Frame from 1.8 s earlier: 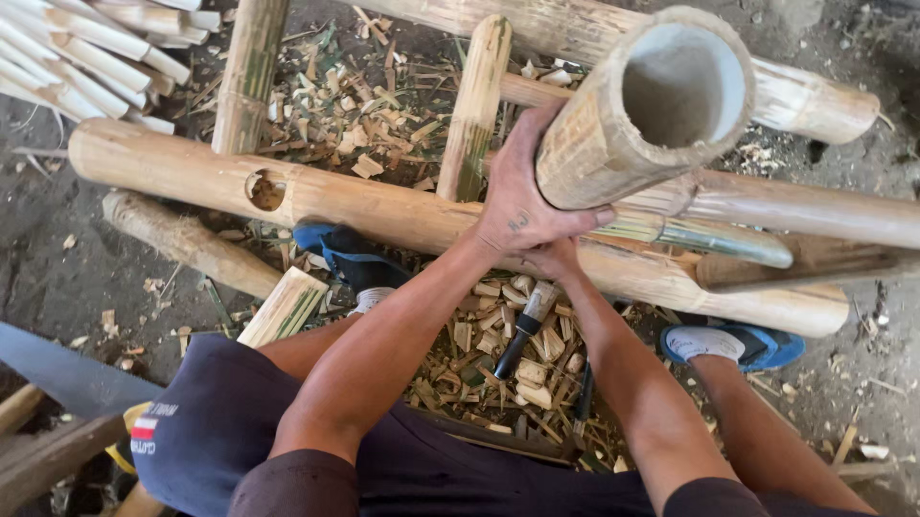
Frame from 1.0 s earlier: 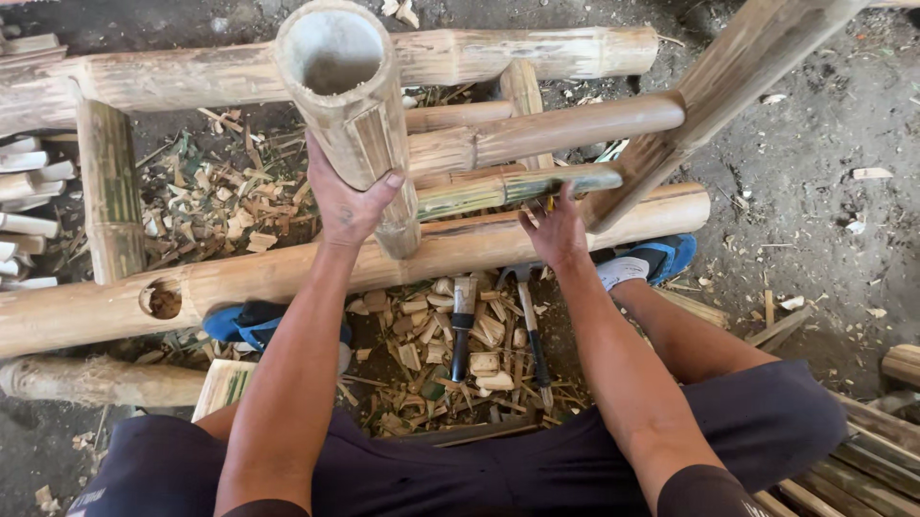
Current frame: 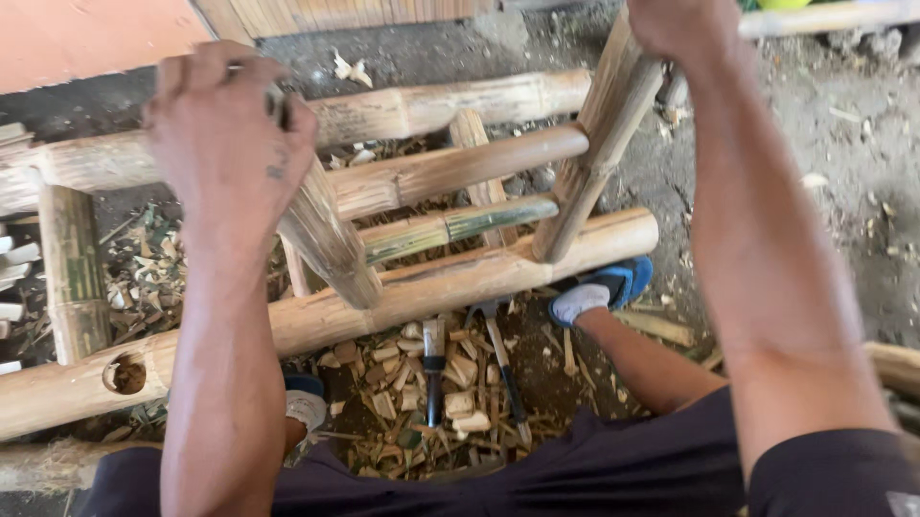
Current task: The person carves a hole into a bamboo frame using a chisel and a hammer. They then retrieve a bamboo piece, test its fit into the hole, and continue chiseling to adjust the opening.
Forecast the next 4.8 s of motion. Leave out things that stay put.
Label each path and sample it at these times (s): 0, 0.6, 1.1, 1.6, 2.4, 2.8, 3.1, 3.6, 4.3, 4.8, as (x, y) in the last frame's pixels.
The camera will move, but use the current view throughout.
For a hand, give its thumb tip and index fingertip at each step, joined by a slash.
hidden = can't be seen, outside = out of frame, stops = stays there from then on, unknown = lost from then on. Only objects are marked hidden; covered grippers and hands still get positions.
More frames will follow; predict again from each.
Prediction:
small bamboo frame section with two posts and two rungs: (453, 167) (464, 177) (467, 192) (428, 197) (475, 216) (477, 225) (475, 224) (448, 219) (388, 244) (385, 223)
yellow pencil: (568, 151) outside (671, 22) (535, 207) (418, 312) (423, 315) (426, 316) (423, 307) (346, 292) (391, 313)
left hand: (286, 106)/(274, 86) (300, 116)/(279, 105) (298, 98)/(277, 88) (354, 232)/(257, 172) (374, 269)/(309, 196) (375, 276)/(308, 202) (376, 272)/(310, 203) (373, 264)/(304, 172) (392, 307)/(344, 224) (383, 277)/(334, 198)
right hand: outside/(644, 4) (615, 7)/(632, 39) (653, 45)/(663, 70) (503, 208)/(495, 216) (392, 310)/(396, 278) (399, 302)/(403, 276) (402, 296)/(405, 274) (399, 313)/(403, 275) (426, 280)/(410, 238) (366, 278)/(374, 242)

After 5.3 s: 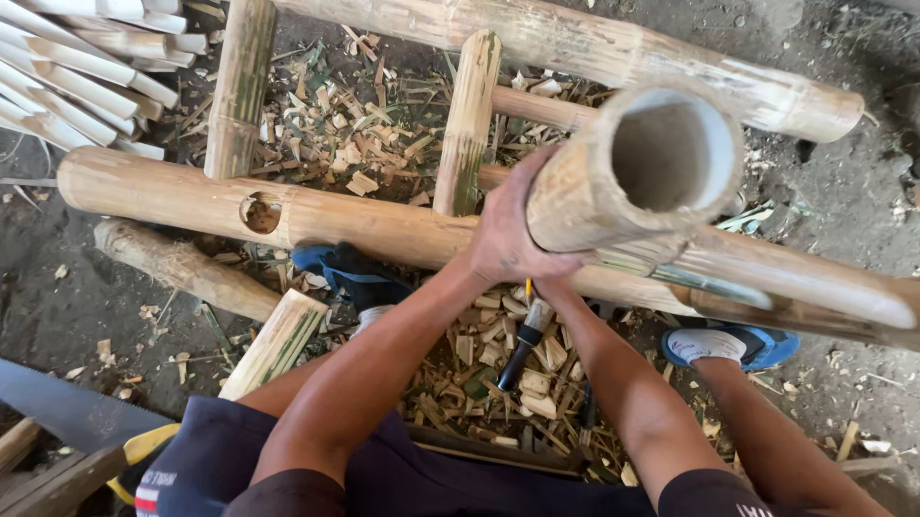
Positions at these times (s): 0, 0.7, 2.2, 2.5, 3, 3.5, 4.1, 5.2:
small bamboo frame section with two posts and two rungs: (769, 270) (779, 272) (779, 291) (772, 294) (773, 294) (782, 288) (759, 249) (732, 188)
yellow pencil: (528, 289) (524, 285) (466, 303) (485, 298) (512, 296) (540, 288) (576, 273) hidden
left hand: (587, 260)/(553, 141) (578, 259)/(539, 143) (572, 266)/(535, 151) (565, 277)/(533, 162) (565, 279)/(533, 160) (571, 263)/(532, 149) (585, 240)/(539, 124) (598, 186)/(543, 89)
right hand: (505, 258)/(520, 232) (516, 261)/(521, 249) (467, 295)/(476, 296) (477, 292)/(485, 293) (499, 293)/(505, 307) (525, 280)/(528, 273) (560, 265)/(555, 261) (548, 196)/(557, 182)

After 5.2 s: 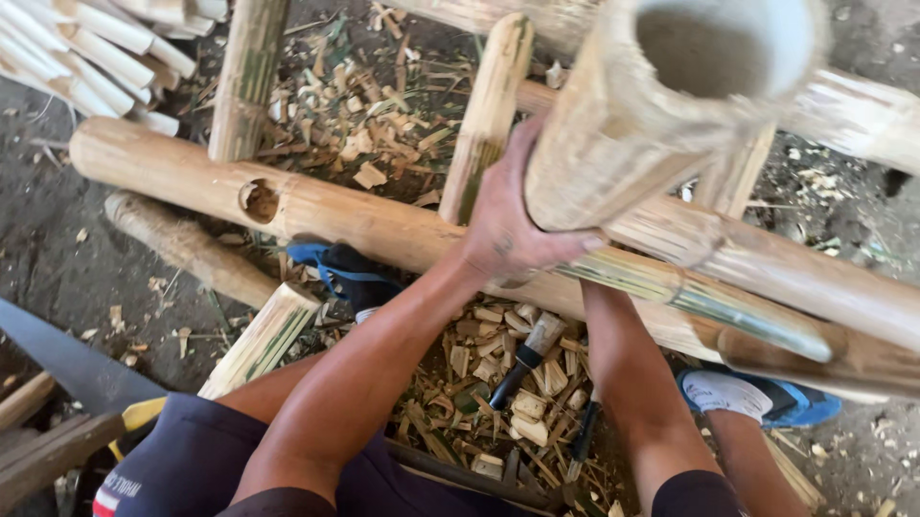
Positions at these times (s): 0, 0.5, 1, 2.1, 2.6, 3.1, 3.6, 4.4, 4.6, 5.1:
small bamboo frame section with two posts and two rungs: (769, 269) (807, 270) (792, 337) (745, 306) (689, 246) (661, 235) (653, 242) (669, 273) (669, 266) (654, 270)
yellow pencil: hidden hidden hidden outside (915, 341) outside (740, 358) (745, 361) (748, 359) (732, 356)
left hand: (599, 242)/(555, 110) (588, 219)/(545, 100) (562, 283)/(532, 155) (624, 305)/(616, 308) (709, 345)/(774, 305) (699, 303)/(741, 280) (695, 315)/(731, 281) (715, 331)/(733, 298) (711, 327)/(722, 296) (746, 322)/(753, 311)
right hand: (571, 209)/(584, 193) (550, 246)/(550, 234) (550, 258)/(549, 251) outside/(890, 288) (888, 317)/(863, 300) (856, 444)/(834, 442) (715, 349)/(750, 314) (754, 326)/(750, 313) (748, 333)/(754, 313) (741, 332)/(738, 318)

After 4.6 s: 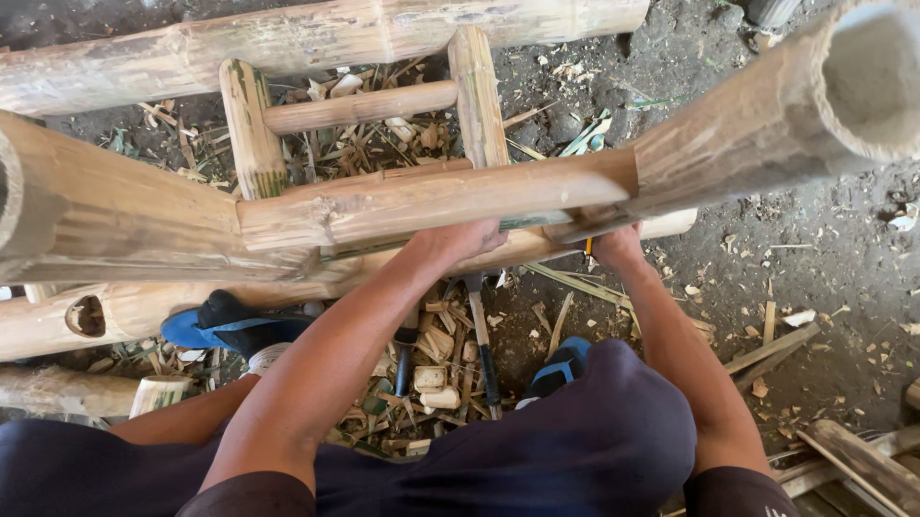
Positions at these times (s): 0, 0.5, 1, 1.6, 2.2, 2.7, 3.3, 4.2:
small bamboo frame section with two posts and two rungs: (438, 201) (419, 211) (409, 211) (407, 244) (412, 244) (410, 212) (417, 180) (379, 106)
yellow pencil: (589, 247) (582, 252) (598, 297) (569, 282) (606, 256) (635, 237) (562, 133) hidden
left hand: (500, 234)/(494, 205) (519, 216)/(521, 204) (520, 223)/(519, 211) (530, 225)/(525, 223) (505, 201)/(526, 196) (520, 211)/(525, 201) (528, 179)/(526, 180) (505, 199)/(513, 160)
right hand: (578, 226)/(574, 207) (577, 227)/(573, 218) (584, 279)/(586, 267) (558, 266)/(557, 249) (605, 244)/(599, 247) (618, 227)/(607, 233) (575, 154)/(578, 140) (574, 170)/(566, 151)

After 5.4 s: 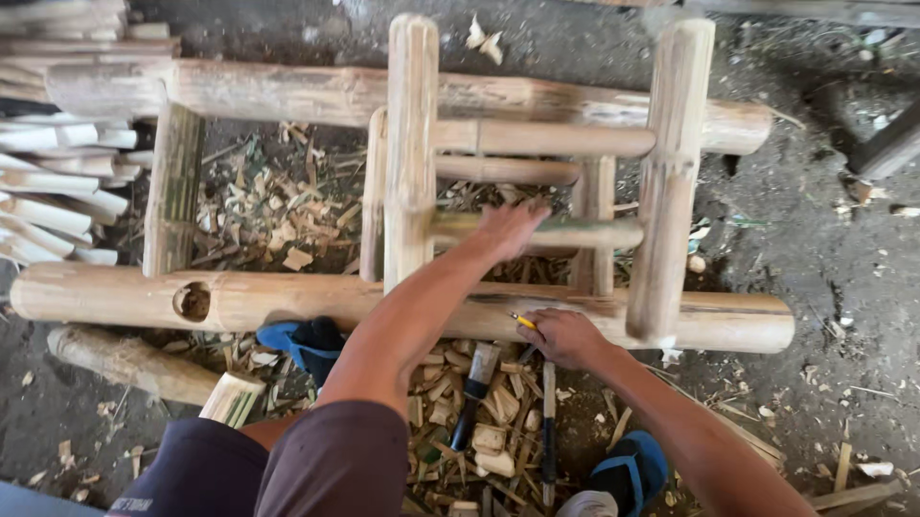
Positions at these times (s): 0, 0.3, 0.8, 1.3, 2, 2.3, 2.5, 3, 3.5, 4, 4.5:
small bamboo frame section with two posts and two rungs: (535, 141) (521, 77) (590, 75) stops
yellow pencil: (526, 322) (517, 314) (478, 283) (480, 278) (516, 258) (450, 391) (446, 370) stops
chisel with wooden handle: (474, 393) (474, 393) (474, 393) (474, 393) (474, 393) (474, 393) (476, 393) (480, 383) (405, 278) (356, 268) (363, 274)
claw hammer with black grip: (549, 416) (549, 416) (549, 416) (549, 416) (549, 416) (549, 416) (549, 416) (549, 416) (549, 412) (576, 388) (505, 340)
left hand: (519, 238)/(547, 204) (478, 158)/(493, 116) (410, 287)/(398, 261) (453, 285)/(419, 239) (422, 213)/(415, 178) (394, 284)/(397, 271) (417, 304)/(422, 297) (464, 366)/(465, 347) (425, 280)/(413, 259) (365, 252)/(355, 244) (373, 257)/(361, 250)
right hand: (522, 325)/(527, 316) (503, 301)/(508, 316) (457, 289)/(469, 268) (461, 279)/(477, 259) (502, 271)/(506, 248) (468, 397)/(444, 378) (477, 380)/(471, 363) (479, 362)/(498, 351) (534, 341)/(547, 342) (563, 391)/(579, 388) (497, 342)/(504, 339)

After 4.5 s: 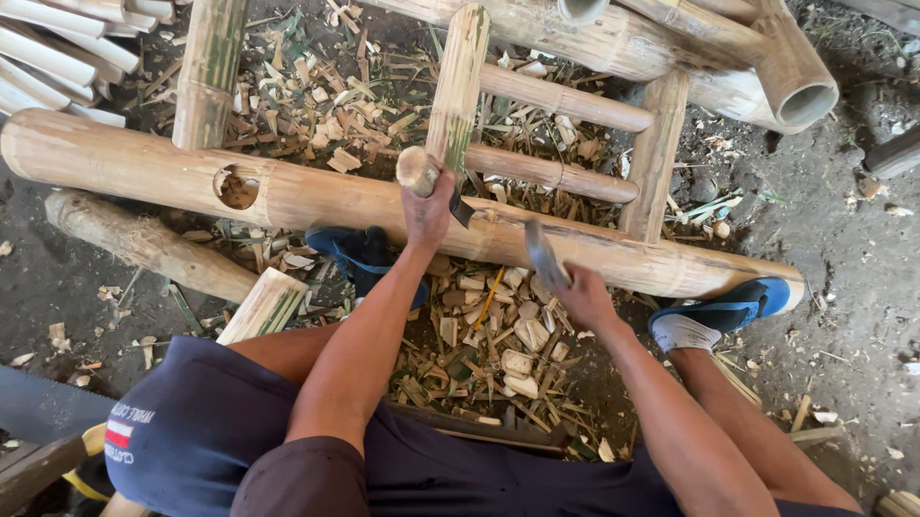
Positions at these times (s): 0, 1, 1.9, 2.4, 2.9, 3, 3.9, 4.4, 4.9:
chisel with wooden handle: (436, 187) (434, 190) (434, 197) (441, 193) (441, 202) (442, 205) (477, 142) (532, 170) (561, 202)
claw hammer with black grip: (561, 276) (21, 37) (333, 179) (366, 175) (359, 179) (419, 188) (574, 283) (612, 283) (805, 291)
left hand: (448, 171)/(437, 161) (447, 178)/(442, 172) (451, 182)/(448, 176) (448, 174)/(446, 169) (451, 182)/(446, 174) (449, 183)/(440, 172) (500, 143)/(471, 129) (561, 182)/(549, 140) (570, 222)/(584, 188)
right hand: (549, 277)/(552, 276) (365, 119)/(392, 88) (420, 186)/(440, 178) (447, 190)/(452, 175) (436, 175)/(443, 153) (477, 206)/(485, 195) (557, 285)/(557, 289) (595, 284)/(589, 297) (788, 269)/(793, 271)

